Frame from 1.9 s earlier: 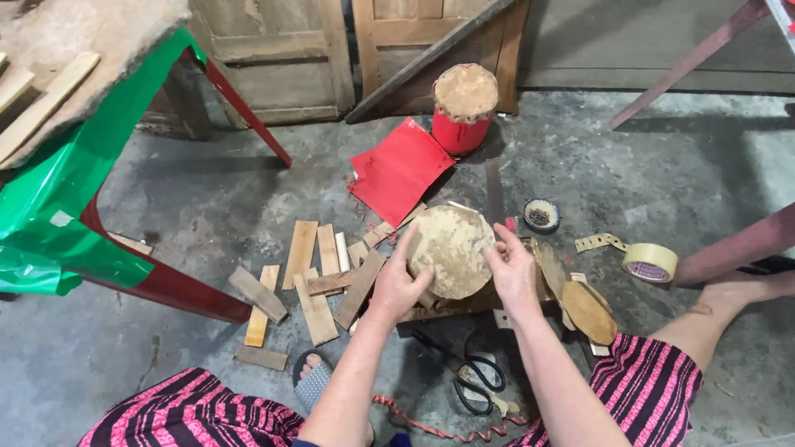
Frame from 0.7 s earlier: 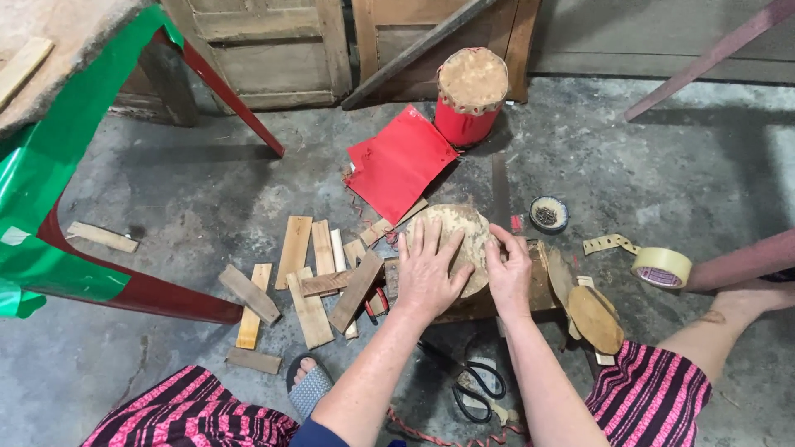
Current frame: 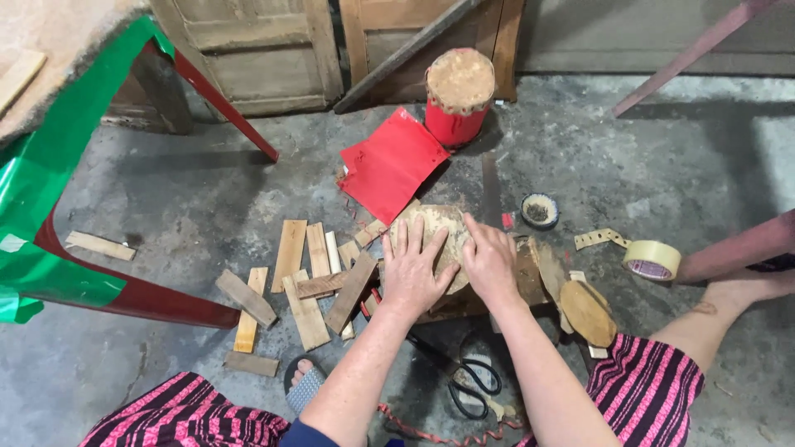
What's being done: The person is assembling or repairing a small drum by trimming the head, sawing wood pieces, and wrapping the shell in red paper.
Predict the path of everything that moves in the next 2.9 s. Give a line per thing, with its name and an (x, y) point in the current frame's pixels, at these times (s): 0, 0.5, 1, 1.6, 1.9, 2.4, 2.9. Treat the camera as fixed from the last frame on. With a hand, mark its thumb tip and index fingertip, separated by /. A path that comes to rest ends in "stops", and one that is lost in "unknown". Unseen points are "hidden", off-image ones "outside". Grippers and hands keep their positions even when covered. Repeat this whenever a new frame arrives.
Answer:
round hide drumhead: (435, 246) (435, 250) (433, 245) (433, 249) (434, 244) (449, 245) (585, 325)
left hand: (457, 270)/(445, 234) (456, 263)/(450, 229) (457, 263)/(450, 228) (456, 262)/(449, 227) (459, 257)/(448, 223) (439, 220)/(443, 204) (559, 372)/(554, 296)
right hand: (468, 242)/(462, 218) (468, 247)/(462, 217) (467, 247)/(465, 219) (466, 247)/(469, 216) (465, 242)/(471, 210) (486, 236)/(488, 240) (609, 332)/(604, 321)

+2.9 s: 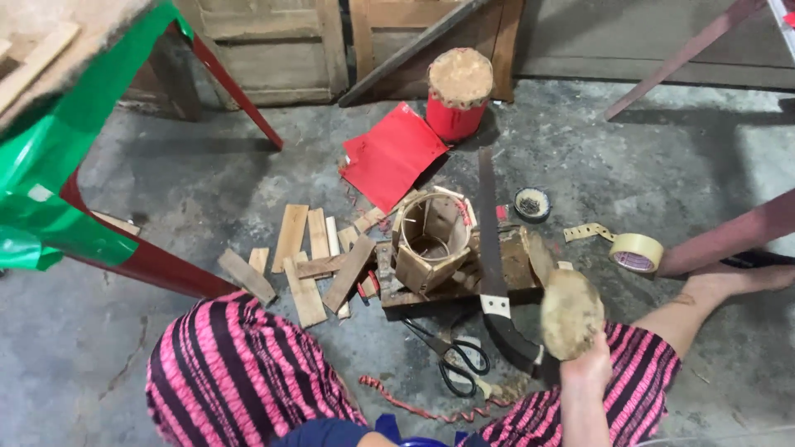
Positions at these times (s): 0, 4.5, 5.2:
round hide drumhead: (571, 314) (601, 307) (601, 307)
red paper sheet: (391, 155) (394, 28) outside
left hand: (539, 331)/(537, 268) (344, 73)/(335, 33) outside
right hand: (594, 321)/(590, 310) (449, 382)/(447, 372) (462, 269)/(533, 234)

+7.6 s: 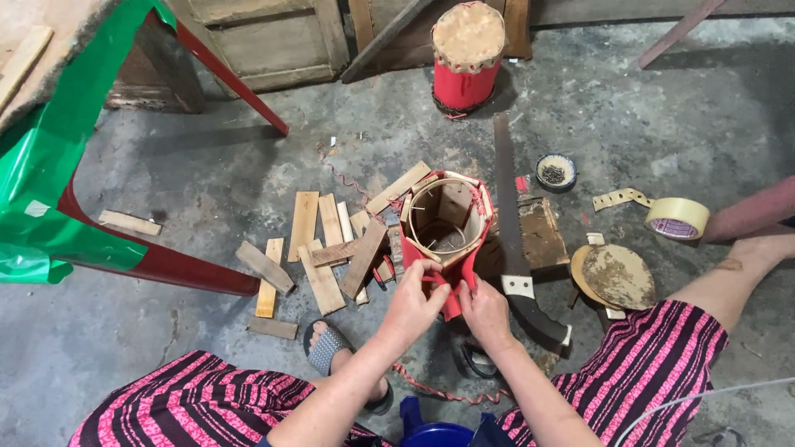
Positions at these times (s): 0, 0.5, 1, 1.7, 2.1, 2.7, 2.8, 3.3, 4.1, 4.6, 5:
red paper sheet: (457, 271) (457, 266) (463, 253) (424, 244) (424, 239) (422, 234) (422, 233) (425, 230) stops
wooden slat drum shell: (445, 226) (445, 225) (443, 215) (429, 240) (428, 237) (424, 234) (423, 234) (426, 231) stops
left hand: (445, 288)/(441, 268) (472, 279)/(442, 250) (454, 255)/(439, 248) (391, 259)/(393, 256) (398, 260)/(377, 253) (398, 263)/(372, 240) (398, 263)/(372, 241) (393, 255)/(365, 221) (385, 240)/(385, 233) (385, 247)/(370, 215) (394, 249)/(397, 239)
right hand: (459, 284)/(466, 281) (452, 296)/(455, 286) (437, 325)/(446, 287) (455, 296)/(454, 290) (467, 289)/(463, 282) (469, 284)/(466, 277) (468, 282)/(467, 276) (459, 257)/(461, 254) (450, 258)/(454, 256) (451, 233)/(454, 232) (450, 234)/(452, 233)

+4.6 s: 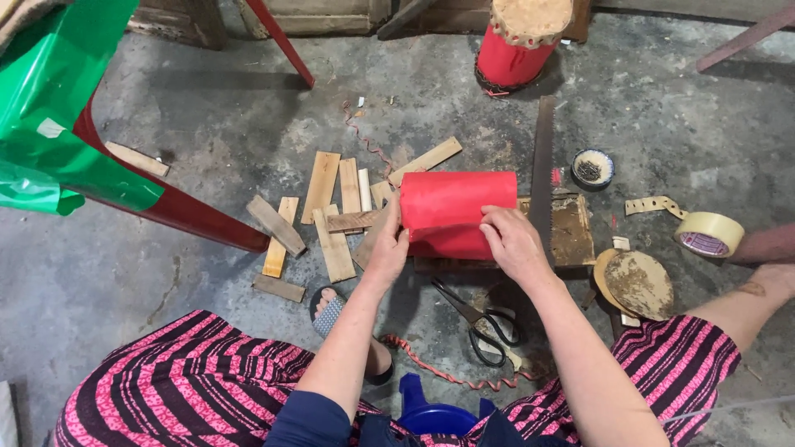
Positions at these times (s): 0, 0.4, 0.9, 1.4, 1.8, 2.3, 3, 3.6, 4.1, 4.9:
left hand: (407, 231)/(395, 195) (415, 234)/(419, 224) (412, 235)/(414, 238) (411, 235)/(413, 238) (405, 228)/(407, 232) (392, 221)/(398, 222) (404, 185)/(409, 187) (397, 188)/(401, 189) (400, 198)/(403, 184) (397, 189)/(396, 189)
right hand: (480, 227)/(483, 225) (479, 228)/(481, 226) (502, 211)/(509, 205) (500, 205)/(506, 203) (504, 218)/(508, 219) (510, 264)/(511, 230) (527, 199)/(520, 185) (507, 229)/(505, 205) (504, 262)/(508, 236) (502, 250)/(504, 243)

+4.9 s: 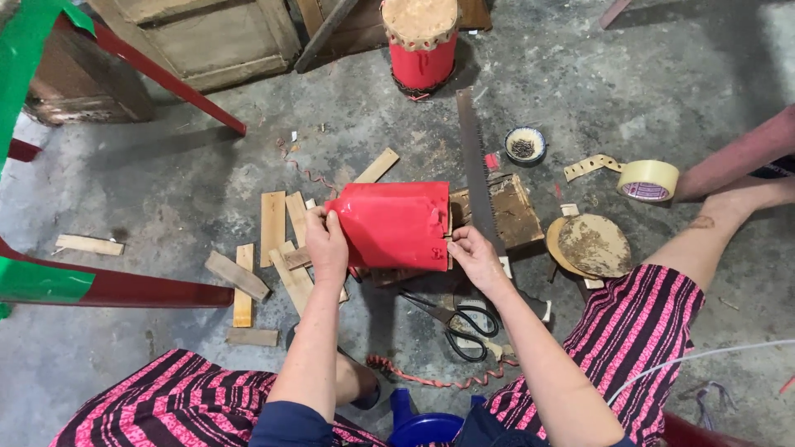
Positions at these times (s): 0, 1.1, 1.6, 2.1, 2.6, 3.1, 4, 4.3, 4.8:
red paper sheet: (394, 226) (393, 228) (393, 229) (392, 232) (393, 232) (395, 232) (401, 240) (422, 234) (423, 234)
wooden slat drum shell: (397, 226) (396, 228) (394, 229) (393, 232) (394, 232) (395, 232) (401, 240) (422, 234) (423, 234)
left hand: (332, 213)/(332, 213) (331, 216)/(332, 217) (332, 218)/(333, 219) (332, 218)/(333, 219) (338, 217)/(338, 217) (342, 217)/(339, 218) (353, 241)/(340, 219) (373, 234)/(357, 207) (374, 227)/(365, 218)
right hand: (450, 245)/(452, 238) (450, 250)/(449, 222) (448, 231)/(446, 229) (442, 245)/(441, 246) (445, 253)/(444, 253) (434, 251)/(443, 260) (452, 250)/(451, 265) (474, 248)/(472, 268) (474, 254)/(472, 271)

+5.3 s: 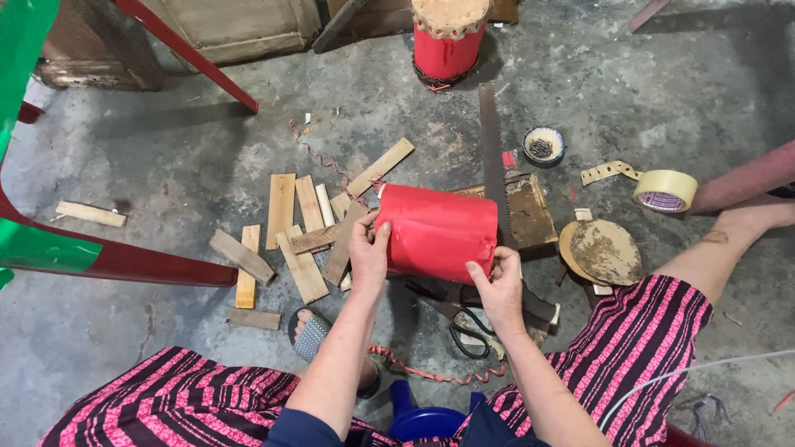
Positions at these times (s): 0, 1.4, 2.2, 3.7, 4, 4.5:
red paper sheet: (436, 233) (439, 229) (433, 232) (459, 208) (473, 224) (481, 233)
wooden slat drum shell: (436, 233) (438, 229) (432, 232) (413, 187) (436, 208) (447, 214)
left hand: (388, 221)/(380, 210) (423, 230)/(412, 223) (378, 200)/(379, 199) (436, 234)/(434, 220) (453, 253)/(441, 245) (452, 256)/(444, 253)
right hand: (468, 264)/(490, 254) (493, 205)/(481, 196) (474, 232)/(478, 236) (534, 283)/(535, 272) (512, 284)/(507, 277) (537, 207)/(505, 182)

